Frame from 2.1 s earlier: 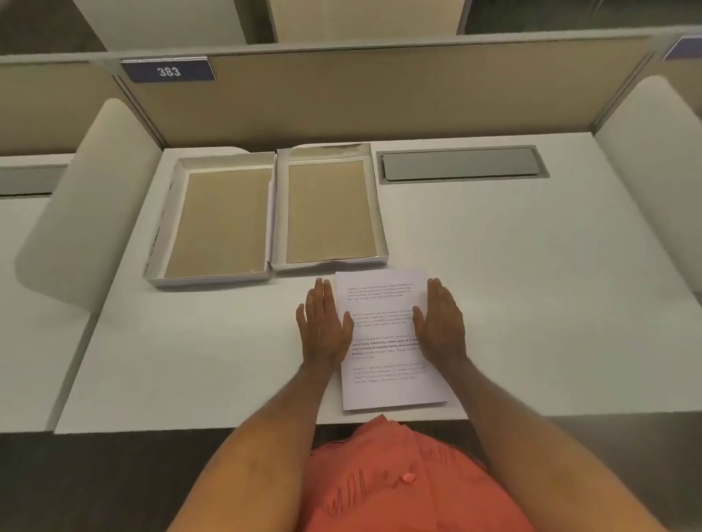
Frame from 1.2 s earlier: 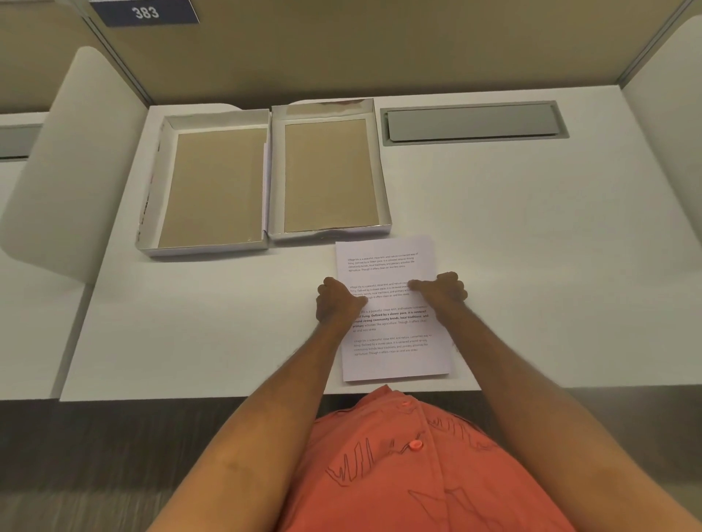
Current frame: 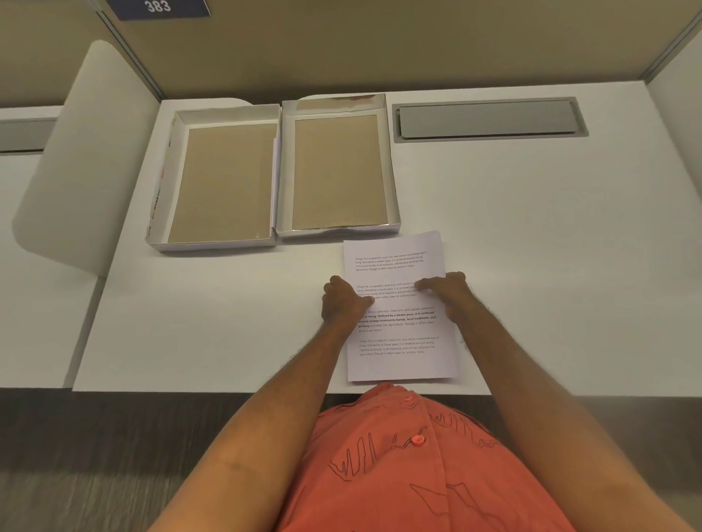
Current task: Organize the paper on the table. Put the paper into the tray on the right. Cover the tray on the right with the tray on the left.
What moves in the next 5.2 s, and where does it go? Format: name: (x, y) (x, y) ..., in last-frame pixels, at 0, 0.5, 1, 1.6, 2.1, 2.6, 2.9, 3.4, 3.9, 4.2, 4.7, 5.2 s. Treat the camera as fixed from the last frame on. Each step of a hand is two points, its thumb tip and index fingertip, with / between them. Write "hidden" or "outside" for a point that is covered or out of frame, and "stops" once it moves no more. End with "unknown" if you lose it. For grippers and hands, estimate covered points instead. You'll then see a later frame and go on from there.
stack of printed white paper: (397, 304) (396, 303) (398, 283) (414, 290) (421, 287) (423, 284) (415, 272) (348, 139) (318, 137) (317, 140) (290, 135) (290, 135)
left hand: (373, 299)/(340, 287) (373, 298)/(341, 287) (362, 269)/(350, 253) (375, 282)/(376, 259) (378, 284)/(379, 256) (379, 299)/(380, 273) (372, 299)/(379, 283) (318, 210)/(318, 192) (308, 190)/(307, 187) (308, 194)/(298, 193) (286, 195)/(273, 175) (279, 199)/(262, 180)
right hand: (415, 287)/(429, 283) (424, 283)/(429, 274) (433, 266)/(436, 246) (454, 289)/(450, 258) (457, 283)/(452, 255) (447, 296)/(441, 269) (443, 302)/(432, 279) (399, 216)/(400, 192) (371, 190)/(371, 181) (370, 197)/(372, 191) (343, 184)/(347, 174) (325, 198)/(330, 177)

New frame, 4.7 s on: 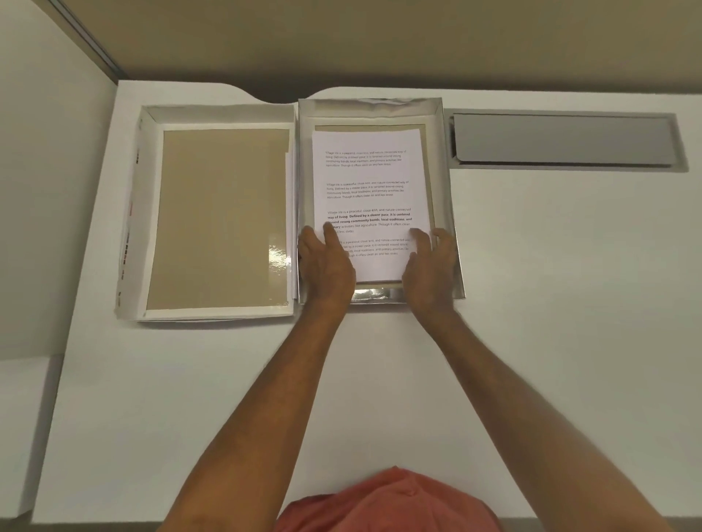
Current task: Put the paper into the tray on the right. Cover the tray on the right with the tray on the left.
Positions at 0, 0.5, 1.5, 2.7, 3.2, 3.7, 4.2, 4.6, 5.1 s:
cardboard tray lid with floral print: (216, 215) (216, 215) (243, 216) (393, 190) (403, 199) (405, 202) stops
left hand: (337, 254)/(321, 223) (331, 266)/(310, 238) (233, 309)/(187, 296) (377, 308)/(370, 266) (318, 277)/(310, 272) (322, 284)/(319, 275) (322, 291)/(321, 276) (326, 288)/(322, 268) (338, 254)/(327, 223)
right hand: (416, 249)/(419, 230) (394, 271)/(402, 241) (322, 306)/(324, 274) (496, 272)/(477, 257) (487, 275)/(484, 267) (497, 283)/(490, 295) (495, 286)/(488, 295) (485, 290)/(472, 280) (465, 267)/(477, 238)

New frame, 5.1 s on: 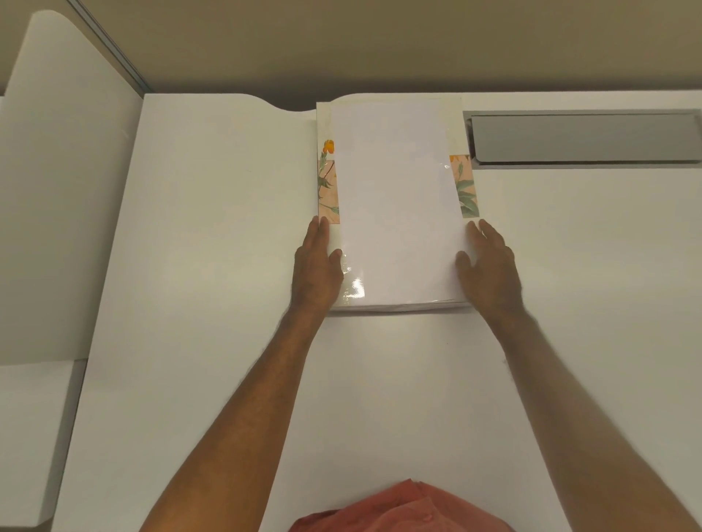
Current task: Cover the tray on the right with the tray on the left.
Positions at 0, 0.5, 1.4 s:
left hand: (332, 251)/(319, 220) (332, 249)/(320, 217) (348, 252)/(325, 211)

